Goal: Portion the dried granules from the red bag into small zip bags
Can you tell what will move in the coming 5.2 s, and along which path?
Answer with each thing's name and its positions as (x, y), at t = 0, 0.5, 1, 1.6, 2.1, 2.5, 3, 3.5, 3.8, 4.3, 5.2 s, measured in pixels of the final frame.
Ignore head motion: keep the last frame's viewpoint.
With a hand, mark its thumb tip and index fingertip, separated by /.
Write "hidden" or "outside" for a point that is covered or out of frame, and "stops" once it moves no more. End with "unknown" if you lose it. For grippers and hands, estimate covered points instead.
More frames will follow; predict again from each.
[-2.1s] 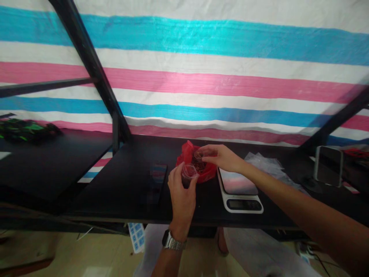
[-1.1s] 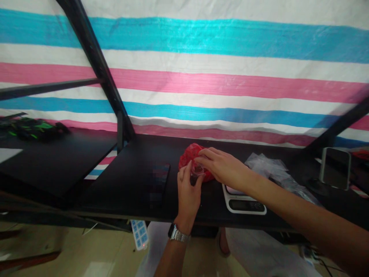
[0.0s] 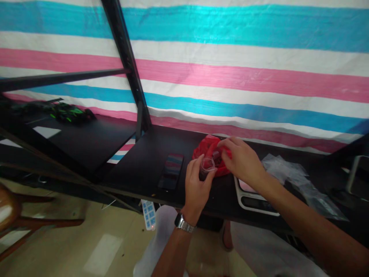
small clear zip bag: (207, 167) (120, 185) (120, 185) (170, 179) (183, 176) (195, 174) (186, 170) (203, 177) (207, 175) (216, 170) (223, 171)
left hand: (211, 168)/(205, 155) (131, 178)/(112, 172) (134, 178)/(115, 173) (175, 178)/(166, 167) (188, 175)/(180, 163) (199, 174)/(193, 160) (191, 170)/(183, 157) (208, 178)/(202, 163) (211, 176)/(206, 160) (218, 172)/(211, 156) (231, 165)/(228, 169)
right hand: (223, 151)/(216, 150) (164, 195)/(162, 193) (159, 191)/(161, 191) (198, 182)/(197, 181) (205, 171)/(203, 172) (203, 166)/(198, 162) (208, 178)/(204, 179) (211, 168)/(205, 168) (222, 164)/(211, 164) (225, 172)/(218, 165) (230, 148)/(224, 148)

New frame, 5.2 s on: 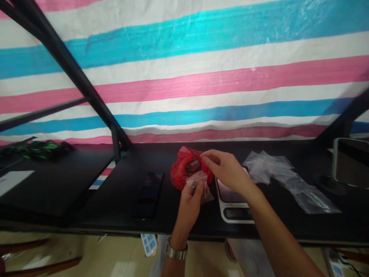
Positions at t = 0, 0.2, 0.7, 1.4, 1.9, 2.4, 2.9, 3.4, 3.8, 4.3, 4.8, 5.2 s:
small clear zip bag: (199, 185) (185, 182) (174, 185) (170, 186) (174, 188) (183, 185) (188, 185) (190, 186) (186, 187) (189, 195) (185, 194) (182, 200)
small clear plastic scoop cup: (194, 165) (193, 165) (198, 166) (191, 172) (196, 170) (201, 167) (198, 166) (191, 171) (196, 162) (194, 169) (192, 174) (200, 171)
left hand: (203, 179)/(207, 181) (191, 177)/(196, 184) (179, 177)/(182, 177) (171, 175)/(174, 177) (177, 177)/(181, 181) (187, 182)/(190, 175) (185, 182)/(191, 172) (191, 181)/(189, 170) (184, 183)/(187, 173) (185, 186)/(190, 179) (178, 182)/(186, 178) (179, 198)/(186, 187)
right hand: (203, 159)/(197, 159) (194, 163)/(196, 163) (198, 166)/(197, 164) (192, 173)/(189, 177) (192, 176)/(189, 178) (203, 165)/(200, 165) (201, 164)/(196, 162) (196, 176)/(188, 163) (201, 167)/(198, 157) (202, 175)/(198, 175) (196, 178)/(194, 181) (202, 167)/(200, 168)

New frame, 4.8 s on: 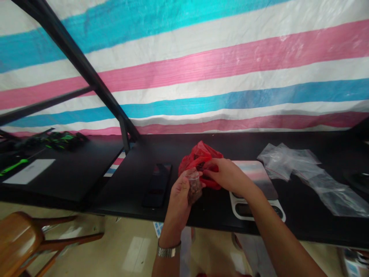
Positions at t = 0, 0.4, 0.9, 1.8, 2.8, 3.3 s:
small clear zip bag: (194, 187) (192, 193) (200, 194) (194, 190) (186, 193) (188, 196)
small clear plastic scoop cup: (201, 167) (211, 164) (201, 172) (208, 169) (206, 172) (206, 172)
left hand: (187, 175)/(195, 171) (188, 191)/(195, 180) (199, 187)/(207, 179) (190, 179)/(197, 171) (182, 184)/(190, 173) (189, 193)/(193, 177)
right hand: (205, 170)/(203, 174) (212, 160)/(210, 160) (208, 176)/(200, 169) (210, 167)/(209, 167) (218, 200)/(216, 198) (219, 196)/(213, 196)

